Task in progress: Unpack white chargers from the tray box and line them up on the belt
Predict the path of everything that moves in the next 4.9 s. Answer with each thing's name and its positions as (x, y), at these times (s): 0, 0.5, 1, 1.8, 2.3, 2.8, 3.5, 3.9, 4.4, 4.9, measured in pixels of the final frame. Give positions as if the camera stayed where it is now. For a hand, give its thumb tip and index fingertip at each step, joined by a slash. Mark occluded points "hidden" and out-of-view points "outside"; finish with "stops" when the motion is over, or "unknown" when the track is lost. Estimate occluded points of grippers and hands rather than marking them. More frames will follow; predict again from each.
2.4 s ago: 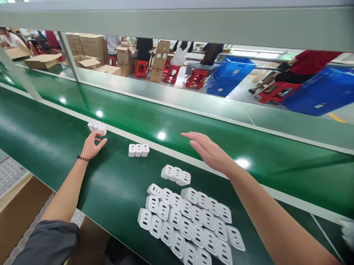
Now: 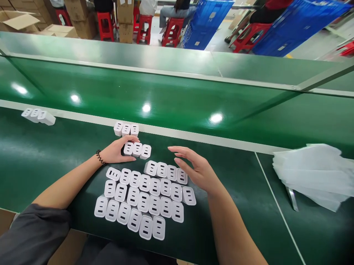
white charger: (128, 149) (127, 148) (129, 152) (131, 158) hidden hidden hidden hidden hidden hidden
white charger: (137, 149) (136, 150) (133, 151) (139, 158) stops
white charger: (145, 152) (152, 149) (142, 152) (149, 161) stops
white charger: (151, 168) (151, 168) (151, 168) (160, 168) (156, 161) stops
white charger: (162, 169) (162, 169) (162, 169) (162, 169) (170, 171) (167, 165) stops
white charger: (172, 173) (172, 173) (172, 173) (172, 173) (172, 173) (180, 174) (176, 162) (177, 169) stops
left hand: (135, 159)/(138, 142) (135, 157)/(137, 141) (141, 163)/(143, 144) (143, 169)/(149, 151) (145, 168)/(149, 155) stops
right hand: (175, 158)/(167, 149) (150, 151)/(144, 137) (154, 163)/(149, 152) (164, 173)/(158, 159) (172, 170)/(165, 156) (181, 181)/(173, 163) (178, 163)/(171, 152) (179, 160)/(169, 155) (171, 164)/(164, 158) (169, 161)/(164, 159)

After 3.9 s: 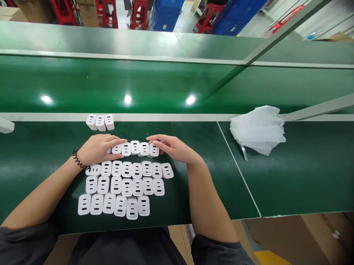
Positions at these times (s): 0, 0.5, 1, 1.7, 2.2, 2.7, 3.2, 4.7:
white charger: hidden hidden hidden hidden hidden (106, 148) (107, 149) (95, 149)
white charger: (117, 149) (116, 149) (117, 150) (117, 150) (117, 150) (108, 149) stops
white charger: (126, 149) (127, 150) (127, 149) (126, 150) (126, 150) (118, 150) stops
white charger: (144, 149) (145, 149) (145, 149) (145, 149) (145, 148) (145, 149) (145, 148) (135, 141)
white charger: (154, 150) (154, 152) (155, 151) (154, 151) (154, 151) (154, 151) (154, 150) (142, 148)
left hand: (123, 155)/(125, 141) (123, 155)/(126, 143) (124, 155)/(126, 143) (123, 156)/(126, 143) (124, 157)/(126, 143) (116, 146)/(123, 135) (114, 139)/(120, 137) (103, 134)/(114, 139)
right hand: (153, 142)/(146, 140) (147, 147)/(142, 143) (145, 145)/(142, 145) (144, 145)/(144, 146) (144, 145)/(144, 146) (144, 145)/(143, 146) (144, 145)/(143, 146) (141, 143)/(136, 141)

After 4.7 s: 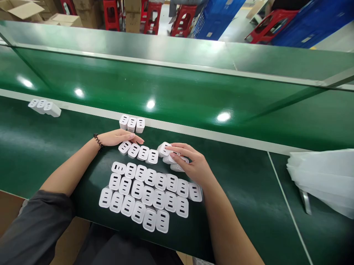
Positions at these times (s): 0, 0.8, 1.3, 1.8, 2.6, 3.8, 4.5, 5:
white charger: (153, 156) (153, 156) (153, 156) (154, 156) (163, 159) (166, 156) stops
white charger: (164, 149) (164, 150) (158, 142) (151, 141) stops
white charger: (170, 158) (170, 158) (166, 148) (160, 145) stops
white charger: (179, 166) (179, 166) (179, 166) (179, 166) (179, 166) (185, 163) (186, 163) (179, 165)
left hand: (136, 135)/(142, 142) (138, 135)/(147, 147) (138, 136)/(146, 149) (138, 136)/(145, 147) (138, 135)/(145, 142) stops
right hand: (172, 153)/(165, 149) (171, 153)/(165, 149) (165, 143)/(159, 141) (153, 152)/(151, 141) (167, 161)/(161, 152) (182, 169)/(179, 156) (181, 169)/(180, 156) (162, 161)/(168, 146)

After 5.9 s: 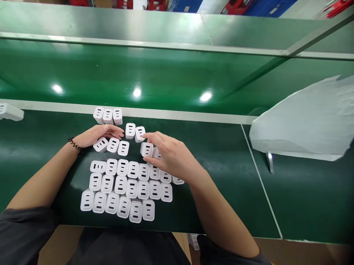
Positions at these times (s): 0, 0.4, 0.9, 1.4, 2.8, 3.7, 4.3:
white charger: (100, 144) (100, 144) (100, 144) (100, 144) (100, 144) (96, 152) (108, 147)
white charger: (130, 130) (130, 130) (130, 130) (128, 133) (81, 141) (56, 136) (56, 136)
white charger: (140, 134) (140, 134) (140, 134) (140, 135) (93, 138) (71, 134) (71, 134)
left hand: (109, 126)/(123, 132) (109, 125)/(123, 131) (109, 126)/(123, 131) (105, 127)/(120, 131) (93, 139)/(95, 135) (92, 159)/(107, 144) (102, 155)/(115, 141)
right hand: (148, 155)/(144, 138) (148, 154)/(143, 143) (145, 158)/(143, 145) (134, 140)/(127, 127) (100, 134)/(82, 136) (123, 157)/(112, 149) (126, 153)/(114, 144)

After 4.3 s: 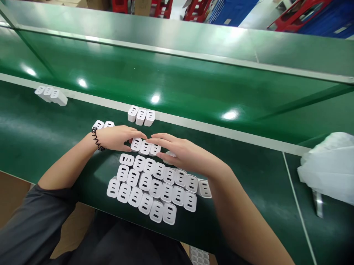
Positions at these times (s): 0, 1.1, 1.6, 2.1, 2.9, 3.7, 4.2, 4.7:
white charger: (136, 144) (139, 144) (138, 138) (137, 140) (128, 137) (117, 136) (112, 132) (110, 129)
left hand: (131, 150)/(145, 140) (134, 149)/(148, 141) (132, 142)/(145, 135) (134, 147)/(143, 136) (121, 140)/(134, 135) (114, 146)/(126, 134) (118, 141)/(123, 134) (140, 152)/(152, 139)
right hand: (158, 153)/(146, 142) (176, 156)/(168, 145) stops

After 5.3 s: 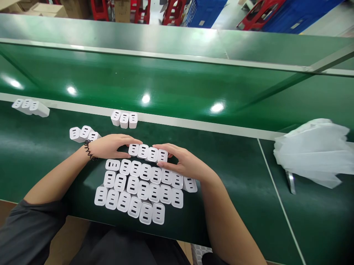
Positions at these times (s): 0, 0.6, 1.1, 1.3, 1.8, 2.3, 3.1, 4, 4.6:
white charger: (133, 149) (133, 150) (134, 151) (133, 151) (134, 149) (134, 150) (137, 151) (137, 151) (141, 141)
white charger: (143, 151) (143, 151) (143, 152) (143, 152) (143, 151) (144, 152) (147, 153) (147, 153) (151, 146)
white charger: (152, 154) (153, 154) (153, 154) (153, 155) (152, 154) (162, 157) (162, 157) (165, 160) (166, 151)
white charger: (162, 156) (162, 156) (163, 156) (162, 157) (162, 157) (161, 140) (157, 152) (157, 152) (157, 137)
left hand: (130, 155)/(141, 144) (131, 154)/(144, 147) (131, 154)/(144, 147) (130, 155)/(144, 147) (129, 155)/(143, 141) (131, 156)/(144, 144) (133, 158)/(145, 145) (134, 158)/(145, 144) (139, 148)/(150, 143)
right hand: (158, 162)/(152, 147) (161, 166)/(152, 146) (159, 163)/(151, 147) (155, 163)/(149, 148) (154, 161)/(151, 150) (162, 147)/(162, 136) (158, 161)/(154, 145) (162, 163)/(158, 144) (162, 148)/(156, 134)

